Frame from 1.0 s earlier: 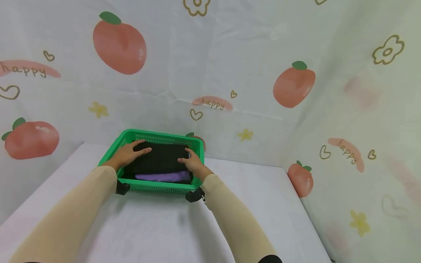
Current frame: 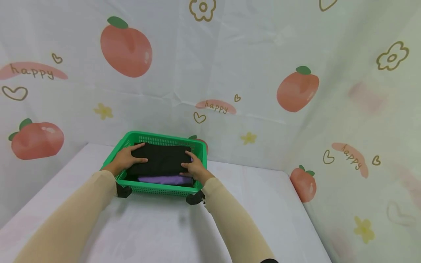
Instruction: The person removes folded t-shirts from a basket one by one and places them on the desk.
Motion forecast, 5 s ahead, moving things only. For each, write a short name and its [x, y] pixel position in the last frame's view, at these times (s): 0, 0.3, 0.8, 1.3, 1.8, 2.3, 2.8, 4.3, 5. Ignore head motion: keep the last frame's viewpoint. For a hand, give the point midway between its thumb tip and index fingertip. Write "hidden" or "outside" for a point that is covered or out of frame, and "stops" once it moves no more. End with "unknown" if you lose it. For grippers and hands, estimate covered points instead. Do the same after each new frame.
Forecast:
folded black t-shirt: [161, 160] [161, 160] [160, 160] [163, 156] [179, 153] [199, 154] [212, 155] [241, 179] [240, 181]
left hand: [142, 152] [143, 152] [141, 152] [144, 148] [161, 144] [181, 145] [194, 145] [220, 169] [223, 150]
right hand: [181, 158] [181, 158] [180, 159] [186, 154] [203, 152] [222, 155] [234, 157] [259, 182] [229, 153]

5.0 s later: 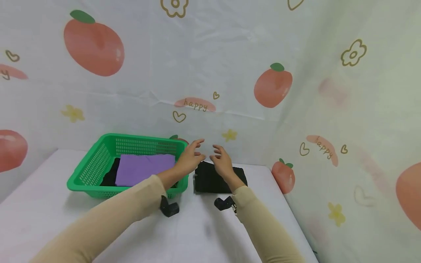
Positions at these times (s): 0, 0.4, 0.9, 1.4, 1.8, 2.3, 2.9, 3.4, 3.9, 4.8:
folded purple t-shirt: [145, 170] [145, 170] [145, 170] [144, 168] [145, 168] [145, 167] [143, 167] [142, 163] [148, 165] [162, 172]
left hand: [203, 148] [159, 151] [130, 155] [128, 160] [133, 165] [132, 166] [127, 162] [127, 157] [135, 158] [149, 165]
right hand: [210, 151] [171, 154] [165, 161] [164, 164] [161, 165] [160, 167] [160, 165] [163, 159] [171, 160] [186, 171]

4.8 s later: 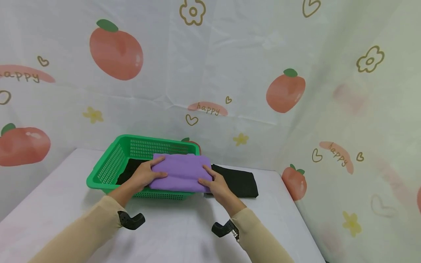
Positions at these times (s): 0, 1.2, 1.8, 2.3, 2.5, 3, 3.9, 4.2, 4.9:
folded purple t-shirt: [181, 173] [213, 186] [233, 194] [254, 201] [263, 204] [276, 211] [275, 218] stops
left hand: [163, 166] [193, 178] [216, 188] [234, 197] [244, 202] [257, 209] [255, 215] [249, 213] [180, 159]
right hand: [198, 173] [229, 187] [251, 196] [271, 202] [280, 204] [293, 211] [290, 220] [293, 219] [218, 163]

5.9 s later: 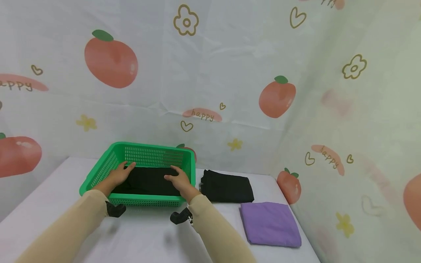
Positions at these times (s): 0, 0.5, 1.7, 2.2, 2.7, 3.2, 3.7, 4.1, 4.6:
larger folded black t-shirt: [148, 181] [148, 181] [147, 181] [146, 182] [146, 180] [147, 177] [146, 172] [153, 172] [171, 179]
left hand: [125, 162] [129, 164] [130, 176] [129, 174] [128, 170] [125, 166] [121, 160] unknown
right hand: [164, 171] [167, 175] [161, 181] [160, 180] [162, 176] [166, 169] [169, 164] [179, 165] [194, 173]

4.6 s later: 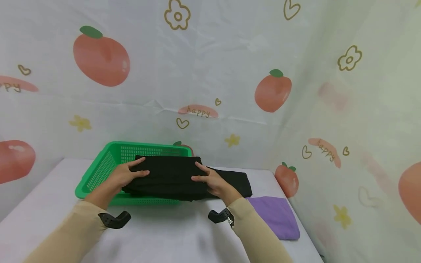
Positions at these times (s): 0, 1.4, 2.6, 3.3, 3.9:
larger folded black t-shirt: [167, 178] [195, 188] [221, 201] [227, 209] hidden
left hand: [143, 165] [172, 173] [198, 185] [206, 197] unknown
right hand: [191, 171] [217, 183] [240, 194] [244, 200] unknown

